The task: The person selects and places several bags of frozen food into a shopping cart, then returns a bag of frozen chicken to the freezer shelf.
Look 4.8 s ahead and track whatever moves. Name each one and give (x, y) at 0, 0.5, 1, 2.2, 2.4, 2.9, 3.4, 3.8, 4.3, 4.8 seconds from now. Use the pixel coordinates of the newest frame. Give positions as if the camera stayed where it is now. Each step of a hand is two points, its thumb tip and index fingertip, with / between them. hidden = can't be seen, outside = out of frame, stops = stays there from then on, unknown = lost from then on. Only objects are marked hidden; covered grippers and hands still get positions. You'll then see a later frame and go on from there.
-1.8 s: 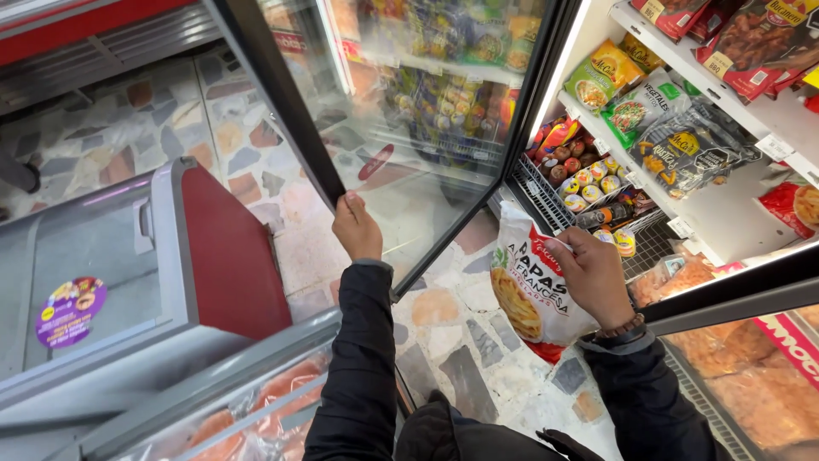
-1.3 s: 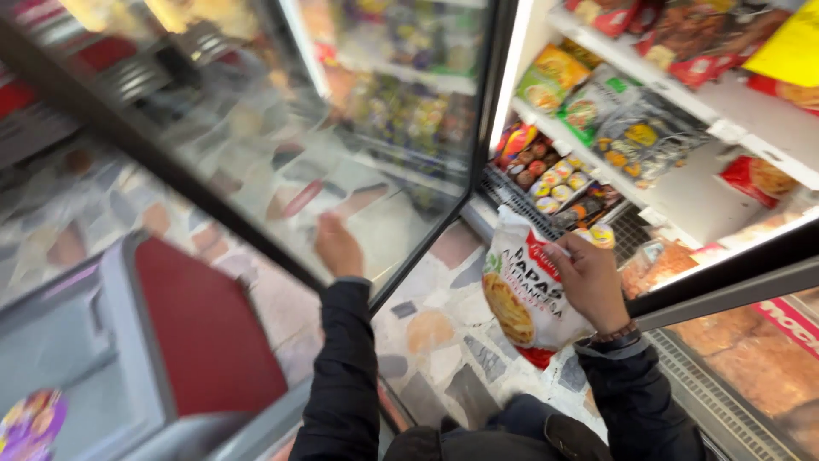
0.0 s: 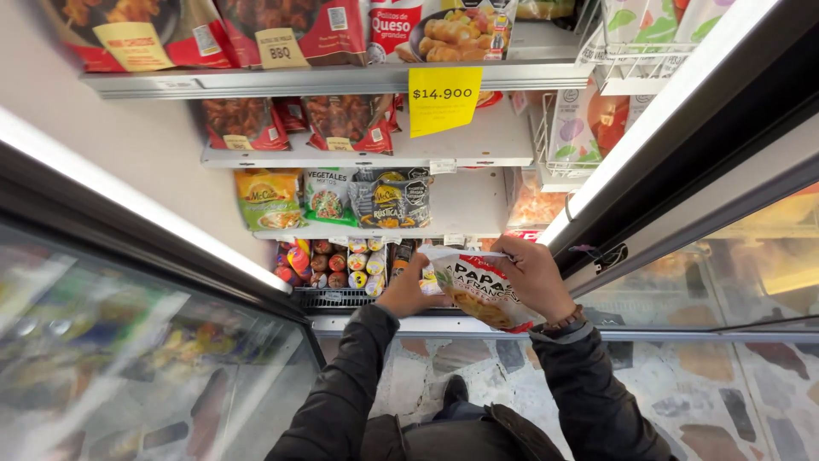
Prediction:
white and red bag of frozen fries: (480, 288) (488, 271) (476, 264) (402, 272) (405, 290) (424, 280) (467, 211) (475, 196) (476, 186) (477, 184)
left hand: (454, 303)/(432, 260) (467, 274)/(462, 242) (441, 258)/(452, 247) (366, 243)/(370, 255) (377, 244)/(378, 260) (425, 262)/(408, 262) (466, 206)/(462, 192) (459, 183)/(456, 178) (467, 165)/(459, 154) (473, 196)/(462, 174)
right hand: (489, 256)/(490, 261) (504, 240)/(505, 247) (516, 231)/(517, 238) (421, 320)/(431, 299) (424, 327)/(439, 319) (438, 303)/(454, 299) (476, 240)/(485, 239) (477, 216)/(487, 209) (494, 202)/(503, 187) (476, 209)/(482, 193)

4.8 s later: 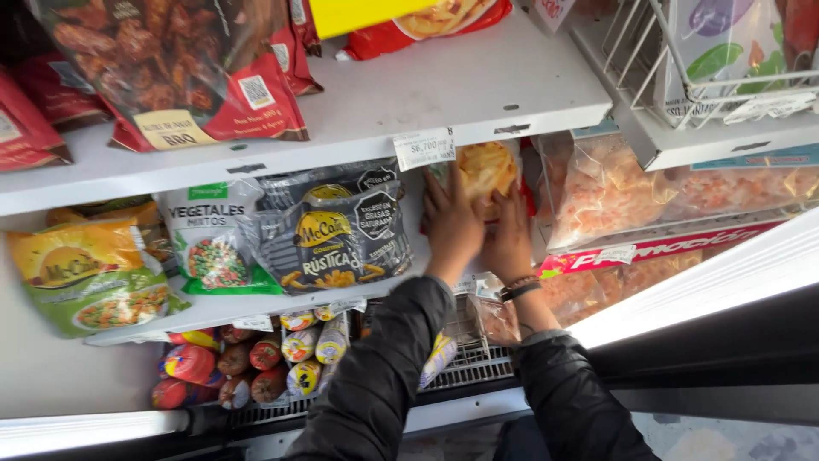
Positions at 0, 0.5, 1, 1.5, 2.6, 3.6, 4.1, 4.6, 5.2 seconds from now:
left hand: (480, 201)/(453, 163) (485, 211)/(464, 164) (497, 240)/(459, 180) (427, 281)/(349, 149) unknown
right hand: (487, 224)/(495, 193) (497, 271)/(500, 203) (525, 306)/(515, 210) (580, 373)/(552, 155) unknown

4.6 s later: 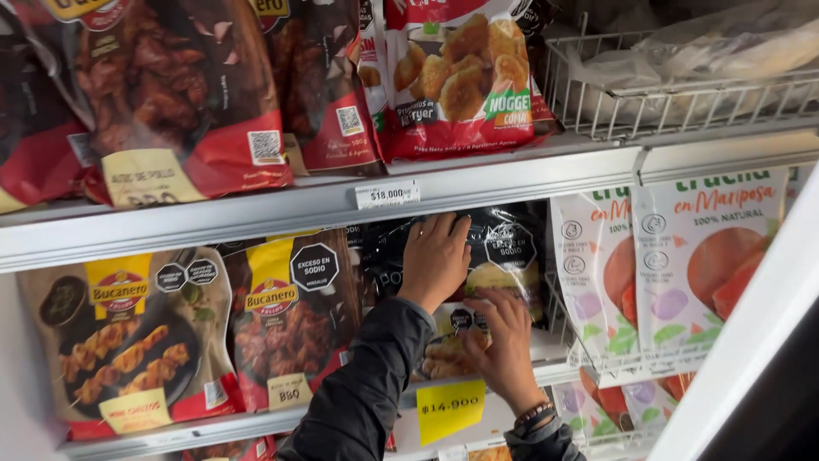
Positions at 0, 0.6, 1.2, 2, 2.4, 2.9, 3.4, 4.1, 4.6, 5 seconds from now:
black Pomona burger bag: (454, 262) (457, 268) (458, 277) (464, 270) (470, 280) (468, 288) (393, 361) outside outside outside
left hand: (468, 246)/(468, 218) (479, 250)/(460, 232) (473, 255)/(454, 263) (455, 232)/(463, 233) (451, 251)/(472, 234) (434, 256)/(451, 249) (372, 349)/(378, 350) outside outside outside
right hand: (466, 331)/(467, 302) (455, 323)/(457, 302) (451, 326)/(452, 311) (453, 342)/(456, 323) (455, 351)/(455, 328) (463, 355)/(467, 333) (475, 373)/(481, 341) outside outside outside

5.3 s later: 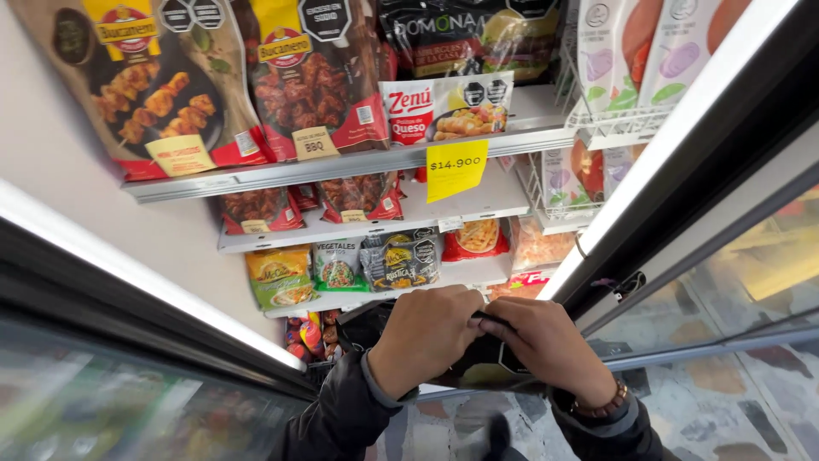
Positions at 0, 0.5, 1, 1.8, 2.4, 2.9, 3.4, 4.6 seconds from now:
black Pomona burger bag: (448, 343) (493, 324) (566, 351) (589, 392) outside outside outside outside
left hand: (482, 328)/(467, 320) (510, 310)/(490, 297) (549, 326)/(532, 319) (567, 365)/(552, 360) outside outside outside outside
right hand: (480, 325)/(487, 329) (507, 306)/(508, 309) (563, 309)/(546, 316) (595, 340)/(584, 354) (604, 447)/(596, 453) outside (712, 441)/(691, 442) outside

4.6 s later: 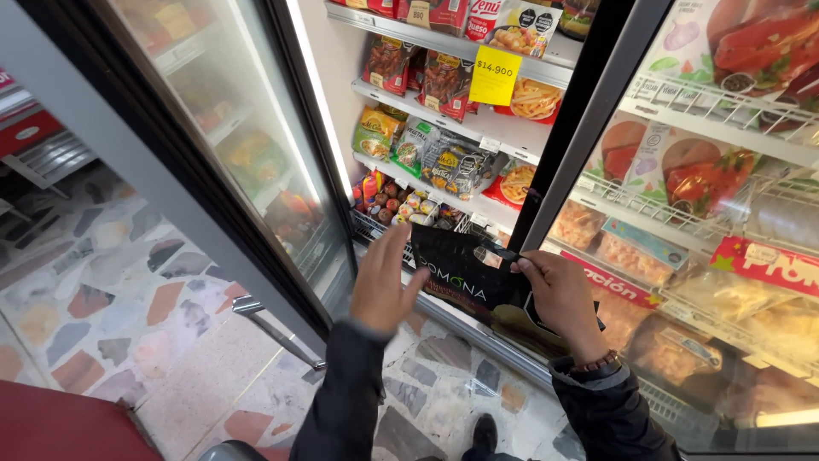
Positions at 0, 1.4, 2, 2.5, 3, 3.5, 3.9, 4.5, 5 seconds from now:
glass freezer door: (230, 141) (364, 134) (390, 114) (410, 100) (427, 96) (439, 103) (444, 111) (434, 125) (434, 125)
black Pomona burger bag: (486, 284) (521, 317) (579, 276) (599, 258) (581, 253) (575, 246) (578, 255) (556, 283) (517, 286)
left hand: (426, 270)/(411, 227) (410, 243)/(418, 281) (481, 196)/(485, 230) (516, 160)/(517, 194) (525, 147)/(526, 179) (534, 138)/(533, 169) (532, 139)/(534, 169) (502, 168)/(512, 168) (466, 240)/(484, 217)
right hand: (523, 258)/(512, 265) (566, 290)/(553, 297) (616, 256)/(603, 266) (631, 238)/(634, 255) (609, 245)/(609, 258) (607, 237)/(605, 243) (612, 252)/(614, 253) (598, 276)/(596, 279) (549, 282)/(550, 282)

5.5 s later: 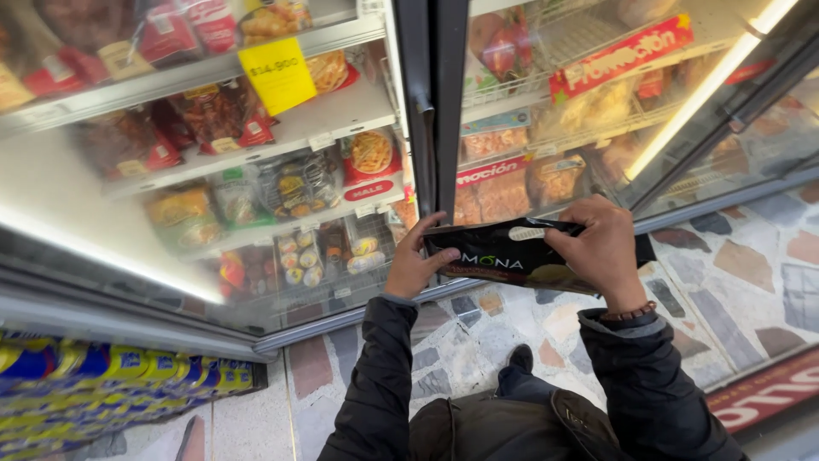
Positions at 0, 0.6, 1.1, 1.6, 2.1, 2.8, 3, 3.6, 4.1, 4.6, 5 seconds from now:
black Pomona burger bag: (518, 256) (673, 248) outside outside outside outside outside outside outside outside outside
left hand: (459, 258)/(442, 213) (597, 219)/(588, 227) outside outside outside outside outside outside outside outside outside
right hand: (552, 222)/(555, 229) (740, 224)/(755, 235) outside outside outside outside outside outside outside outside outside

